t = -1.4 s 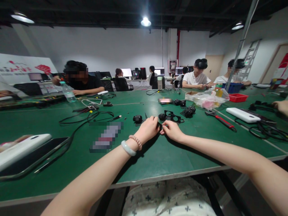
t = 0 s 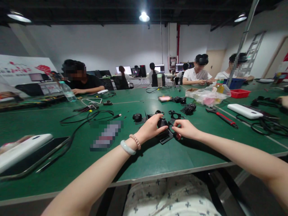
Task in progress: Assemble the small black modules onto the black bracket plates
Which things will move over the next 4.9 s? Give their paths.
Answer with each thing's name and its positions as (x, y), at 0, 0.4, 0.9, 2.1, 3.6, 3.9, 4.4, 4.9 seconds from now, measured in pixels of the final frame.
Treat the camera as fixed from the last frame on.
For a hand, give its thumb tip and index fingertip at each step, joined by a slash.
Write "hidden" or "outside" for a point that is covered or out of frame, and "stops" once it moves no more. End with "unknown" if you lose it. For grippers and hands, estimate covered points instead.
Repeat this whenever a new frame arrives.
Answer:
small black camera module: (162, 123) (165, 129) (164, 128) (168, 131) stops
black slotted bracket plate: (167, 135) (171, 128) stops
left hand: (167, 127)/(166, 118) (170, 135)/(169, 126) (171, 134)/(168, 121) (172, 136)/(172, 121) stops
right hand: (173, 129)/(175, 131) (174, 137)/(171, 130) (173, 137)/(167, 125) (181, 120)/(180, 115) (172, 133)/(169, 128) (173, 133)/(169, 127) (173, 134)/(169, 127) (174, 129)/(170, 122)

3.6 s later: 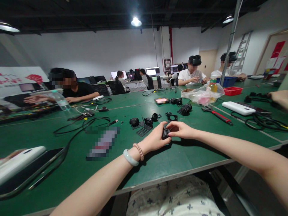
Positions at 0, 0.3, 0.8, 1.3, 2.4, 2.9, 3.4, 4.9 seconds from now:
small black camera module: (165, 133) (166, 133) (165, 133) (165, 134) (165, 135) (165, 134) (164, 134) (160, 130)
black retaining ring: hidden hidden hidden (174, 117) (171, 117) (170, 125) (168, 131) hidden
left hand: (169, 139)/(169, 124) (170, 139)/(169, 124) (170, 139)/(169, 124) (171, 139)/(169, 124) (171, 140)/(169, 124) (171, 139)/(169, 124) (170, 139)/(170, 125) (167, 134)/(161, 118)
right hand: (170, 136)/(166, 130) (170, 136)/(166, 130) (170, 137)/(166, 130) (171, 131)/(167, 125) (173, 118)/(168, 115) (170, 123)/(169, 121) (169, 136)/(166, 130) (167, 132)/(161, 124)

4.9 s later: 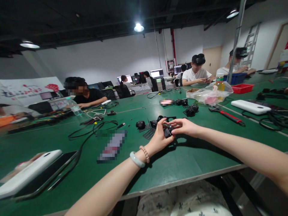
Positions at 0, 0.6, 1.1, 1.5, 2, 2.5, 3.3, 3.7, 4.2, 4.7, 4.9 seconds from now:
black slotted bracket plate: (170, 130) (170, 132) (170, 133) (172, 133) (172, 135) (172, 138) (172, 138) (171, 137) stops
left hand: (174, 136)/(167, 120) (174, 139)/(169, 122) (174, 141)/(170, 122) (176, 142)/(172, 124) (176, 143)/(173, 125) (171, 144)/(171, 125) (169, 140)/(169, 129) (173, 143)/(173, 128) (175, 142)/(171, 132) stops
right hand: (173, 135)/(168, 126) (174, 137)/(168, 127) (174, 138)/(169, 131) (175, 140)/(172, 133) (177, 141)/(171, 133) (177, 141)/(171, 132) stops

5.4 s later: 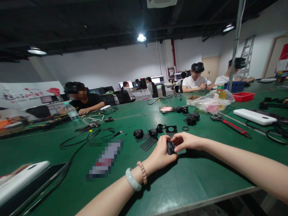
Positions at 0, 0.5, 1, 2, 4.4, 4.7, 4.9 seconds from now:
right hand: (177, 153)/(171, 145) (175, 151)/(171, 145) (174, 148)/(173, 148) (173, 145)/(177, 150) unknown

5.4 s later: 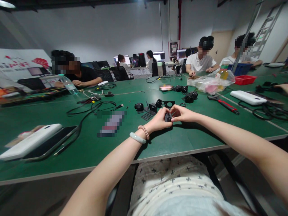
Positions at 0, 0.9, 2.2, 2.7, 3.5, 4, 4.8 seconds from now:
right hand: (173, 122)/(171, 114) (172, 118)/(169, 114) (169, 112)/(171, 118) (171, 112)/(173, 115) (174, 120)/(170, 114) (173, 117)/(169, 114) (172, 116)/(170, 115)

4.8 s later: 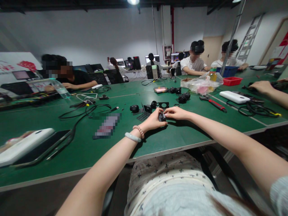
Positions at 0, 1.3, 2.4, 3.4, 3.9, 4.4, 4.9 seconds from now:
left hand: (167, 123)/(165, 112) (167, 124)/(165, 112) (167, 124)/(165, 113) (167, 123)/(165, 114) (167, 123)/(165, 112) (168, 127)/(165, 111) (162, 126)/(161, 112)
right hand: (166, 116)/(164, 116) (165, 122)/(167, 119) (164, 116)/(165, 119) (163, 112)/(166, 118) (164, 114)/(165, 116) (166, 122)/(162, 115) (165, 122)/(162, 116)

